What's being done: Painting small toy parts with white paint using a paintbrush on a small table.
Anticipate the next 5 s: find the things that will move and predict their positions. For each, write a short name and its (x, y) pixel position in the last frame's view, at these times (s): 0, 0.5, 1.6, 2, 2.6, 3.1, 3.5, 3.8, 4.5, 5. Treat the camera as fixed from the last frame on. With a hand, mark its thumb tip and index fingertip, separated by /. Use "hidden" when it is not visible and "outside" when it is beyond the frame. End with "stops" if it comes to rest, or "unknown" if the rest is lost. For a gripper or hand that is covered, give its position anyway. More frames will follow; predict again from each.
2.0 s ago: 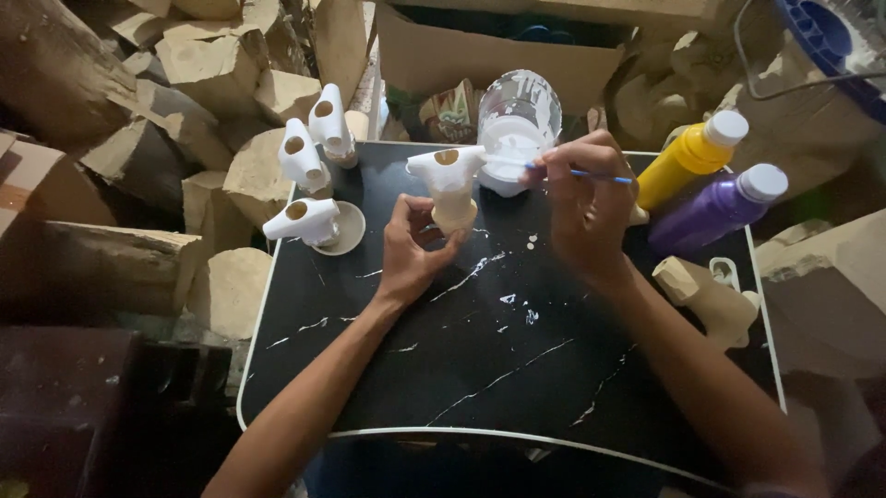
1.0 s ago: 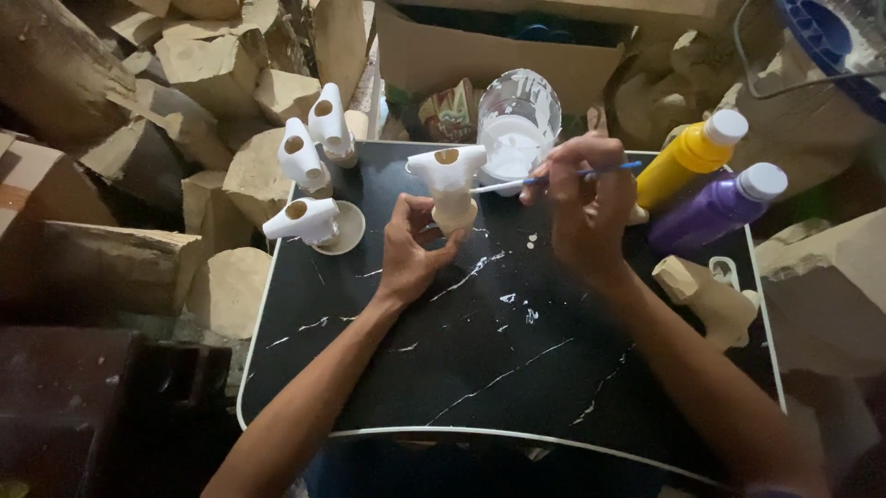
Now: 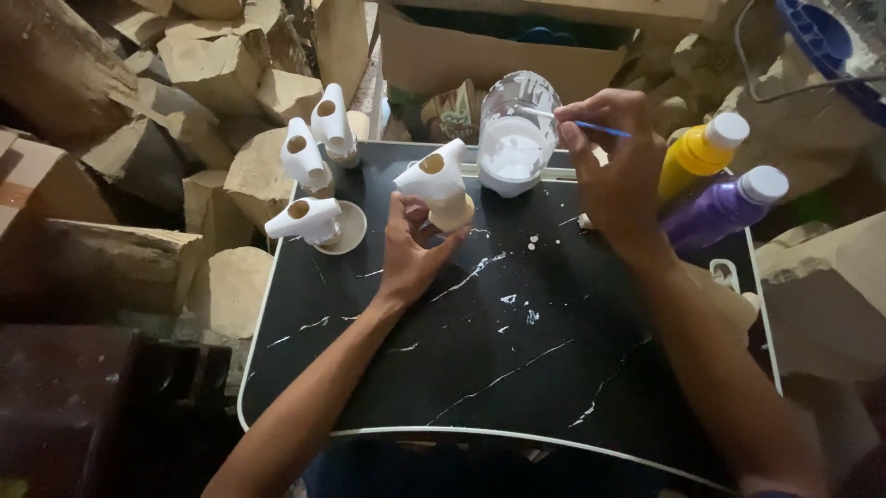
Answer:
blue-handled paintbrush: (570, 120) (555, 131) (548, 135) (554, 135) (557, 132) (599, 101) (568, 140) (530, 167) (517, 176) (510, 182)
left hand: (468, 233)/(432, 204) (467, 229)/(424, 199) (443, 219)/(414, 195) (451, 213)/(410, 190) (453, 221)/(408, 188) (452, 222)/(414, 193) stops
right hand: (563, 122)/(585, 107) (555, 121)/(564, 125) (556, 126)/(562, 116) (559, 123)/(567, 115) (560, 121)/(569, 117) (639, 83)/(637, 86) (602, 114)/(602, 119) (553, 155)/(562, 156) (535, 175)/(544, 170) (535, 182)/(540, 171)

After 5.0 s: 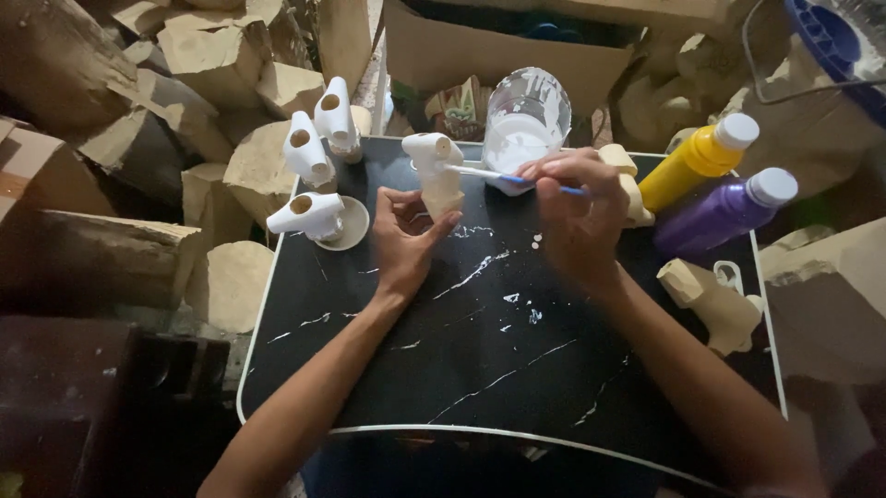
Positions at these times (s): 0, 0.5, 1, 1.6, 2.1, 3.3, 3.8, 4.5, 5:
blue-handled paintbrush: (518, 180) (500, 187) (499, 184) (507, 184) (502, 182) (522, 165) (504, 188) (515, 176) (503, 188)
right hand: (543, 180)/(548, 169) (522, 197)/(513, 189) (526, 197)/(512, 187) (527, 193)/(512, 189) (530, 186)/(521, 185) (550, 163)/(546, 163) (518, 199)/(517, 198) (547, 183)/(539, 183) (531, 196)/(518, 193)

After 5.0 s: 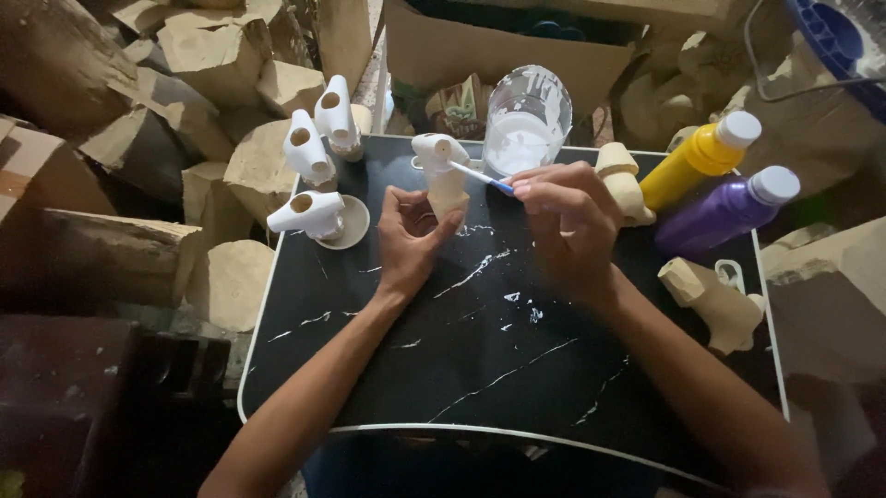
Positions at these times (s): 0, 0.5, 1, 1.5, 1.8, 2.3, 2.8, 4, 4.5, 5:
blue-handled paintbrush: (504, 187) (507, 182) (501, 190) (515, 180) (497, 191) (486, 197) (512, 184) (519, 175) stops
right hand: (532, 194)/(519, 191) (531, 192)/(522, 194) (514, 201)/(510, 205) (533, 190)/(525, 191) (514, 198)/(503, 195) (500, 216)/(490, 209) (525, 195)/(519, 188) (542, 171)/(534, 168) (547, 171)/(536, 167) (537, 172)/(533, 170)

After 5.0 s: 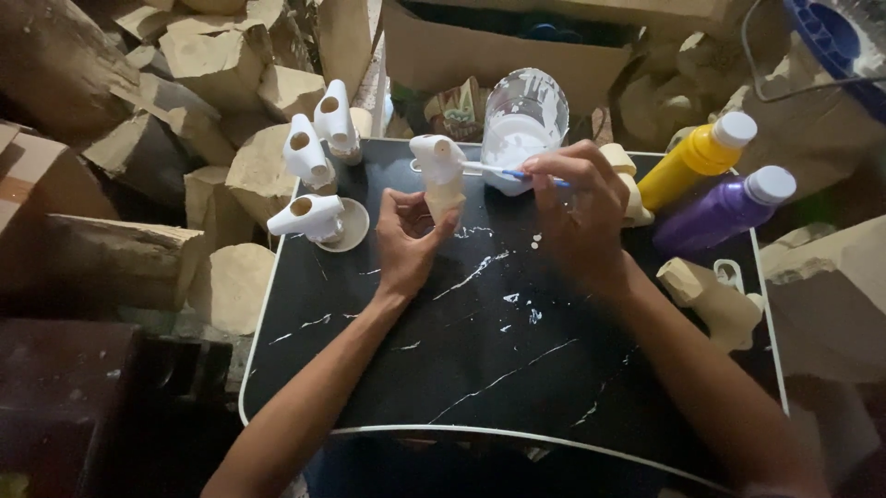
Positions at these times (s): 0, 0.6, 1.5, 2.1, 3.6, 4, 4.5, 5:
blue-handled paintbrush: (515, 174) (505, 197) (502, 188) (502, 198) (515, 189) (492, 190) (505, 181) (510, 183)
right hand: (533, 173)/(529, 172) (516, 196)/(503, 196) (516, 193)/(510, 193) (514, 210)/(509, 207) (528, 197)/(517, 198) (502, 199)/(491, 197) (521, 188)/(504, 186) (516, 199)/(508, 197)

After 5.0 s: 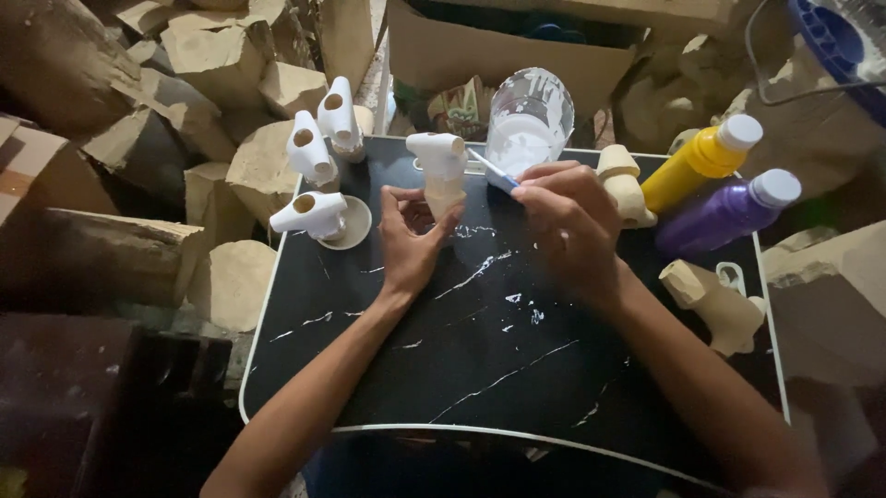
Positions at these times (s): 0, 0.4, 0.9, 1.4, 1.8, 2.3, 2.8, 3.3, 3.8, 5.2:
blue-handled paintbrush: (516, 183) (512, 182) (500, 190) (495, 190) (520, 177) (520, 173) (511, 184) (515, 183) (547, 168) (549, 182)
right hand: (522, 199)/(514, 196) (519, 199)/(514, 195) (505, 195)/(498, 194) (509, 191)/(504, 181) (537, 172)/(540, 163) (542, 179)/(538, 180) (522, 182)/(527, 173) (534, 181)/(533, 177) (560, 159)/(557, 154) (567, 177)/(556, 167)

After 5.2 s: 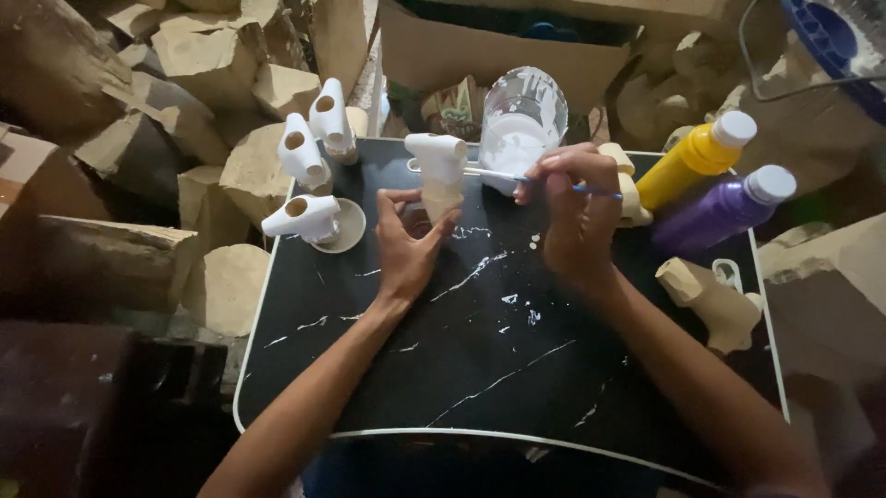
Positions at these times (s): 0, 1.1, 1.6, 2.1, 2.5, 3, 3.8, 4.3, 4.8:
blue-handled paintbrush: (543, 183) (536, 202) (533, 206) (541, 201) (544, 196) (546, 194) (545, 193) (549, 196) (533, 202)
right hand: (560, 177)/(550, 167) (535, 201)/(548, 197) (520, 203)/(532, 206) (530, 199)/(533, 200) (540, 191)/(539, 191) (541, 188)/(540, 188) (543, 193)/(533, 187) (545, 195)/(538, 189) (528, 201)/(518, 197)

